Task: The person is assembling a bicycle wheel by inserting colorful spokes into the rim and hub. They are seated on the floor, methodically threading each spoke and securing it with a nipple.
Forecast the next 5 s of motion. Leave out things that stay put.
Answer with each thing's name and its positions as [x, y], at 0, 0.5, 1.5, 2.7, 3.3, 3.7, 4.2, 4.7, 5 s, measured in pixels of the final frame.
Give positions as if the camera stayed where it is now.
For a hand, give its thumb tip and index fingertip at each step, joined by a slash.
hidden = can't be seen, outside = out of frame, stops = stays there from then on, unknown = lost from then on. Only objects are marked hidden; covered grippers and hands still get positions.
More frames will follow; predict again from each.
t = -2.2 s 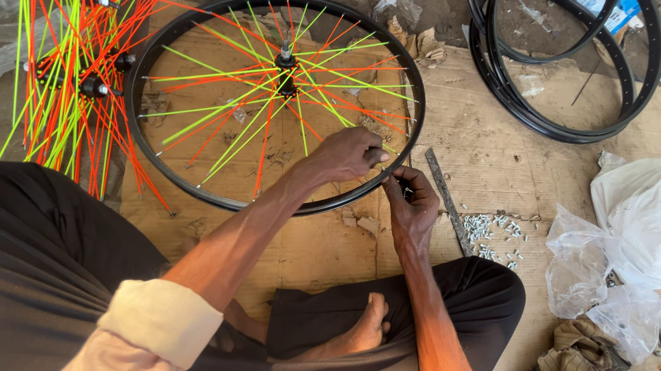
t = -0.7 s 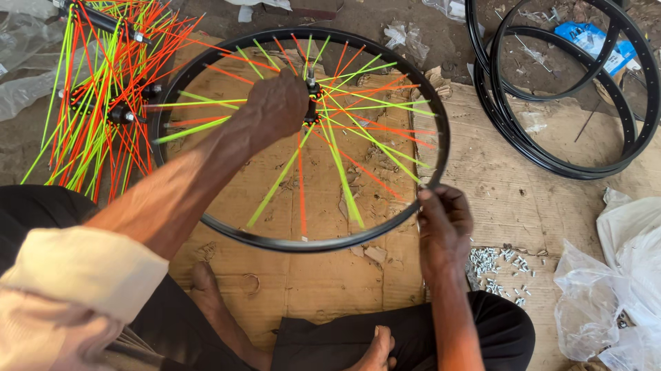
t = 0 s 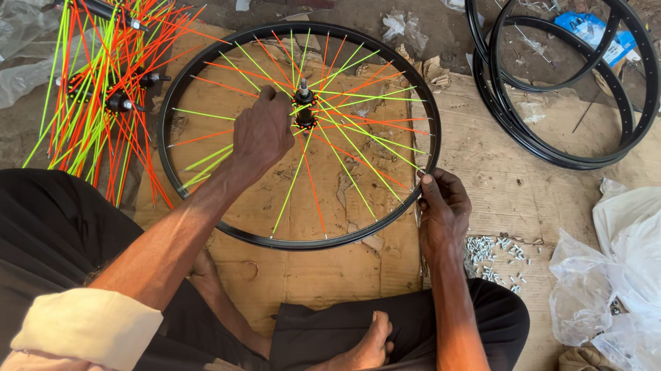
left hand: [286, 122]/[283, 111] [317, 121]/[296, 118] [378, 172]/[357, 156] [400, 191]/[400, 180] [397, 190]/[392, 175] [396, 192]/[392, 175] [392, 185]/[385, 181] [401, 190]/[393, 190] [403, 192]/[390, 195]
right hand: [427, 178]/[430, 172] [425, 178]/[429, 172] [428, 180]/[430, 174] [431, 209]/[431, 201] [408, 208]/[414, 207] [406, 209]/[415, 206] [404, 203]/[407, 200] stops

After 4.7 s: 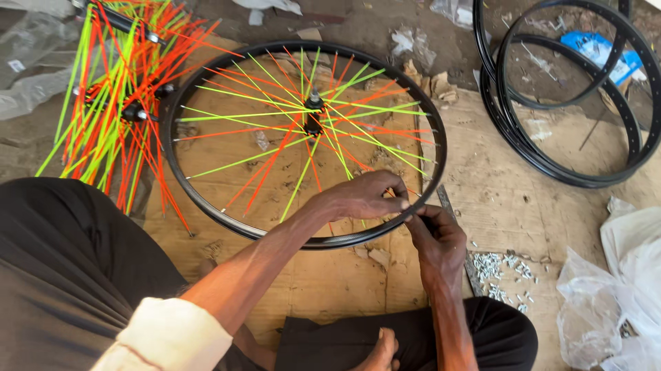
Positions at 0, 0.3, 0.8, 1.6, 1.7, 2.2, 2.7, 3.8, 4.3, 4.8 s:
black bicycle wheel with orange and green spokes: [305, 143] [308, 144] [310, 147] [308, 148] [306, 144] [322, 159] [324, 167] [299, 161] [300, 160] [303, 153]
left hand: [406, 204]/[398, 204] [408, 205]/[395, 209] [407, 205]/[395, 208] [395, 197]/[397, 189] [375, 146]/[378, 141] [256, 45]/[246, 41] [257, 50]/[248, 50] [327, 38]/[327, 41] [328, 42]/[329, 43] [364, 51]/[358, 46]
right hand: [409, 214]/[411, 209] [411, 216]/[414, 210] [412, 218]/[415, 212] [412, 218]/[412, 215] [412, 217]/[414, 214] [421, 237]/[427, 231] [429, 253]/[436, 249] [422, 264]/[428, 259] [420, 264]/[427, 259] [415, 250]/[422, 242]

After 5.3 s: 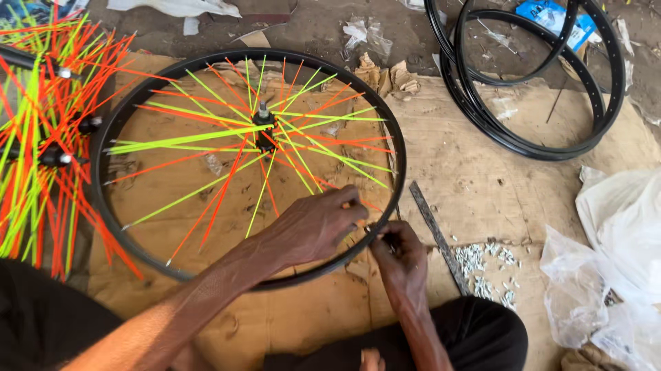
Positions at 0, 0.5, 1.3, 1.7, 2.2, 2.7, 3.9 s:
black bicycle wheel with orange and green spokes: [249, 168] [252, 175] [253, 171] [245, 170] [247, 170] [250, 171] [279, 173]
left hand: [349, 226]/[360, 215] [333, 224]/[344, 209] [344, 276]/[329, 265] [379, 216]/[360, 223] [366, 215]/[367, 208] [371, 220]/[361, 204] [397, 217]/[382, 218]
right hand: [374, 238]/[377, 232] [373, 240]/[376, 236] [383, 228]/[385, 225] [418, 225]/[413, 216] [395, 232]/[395, 223] [375, 236]/[382, 235] [400, 235]/[402, 228]

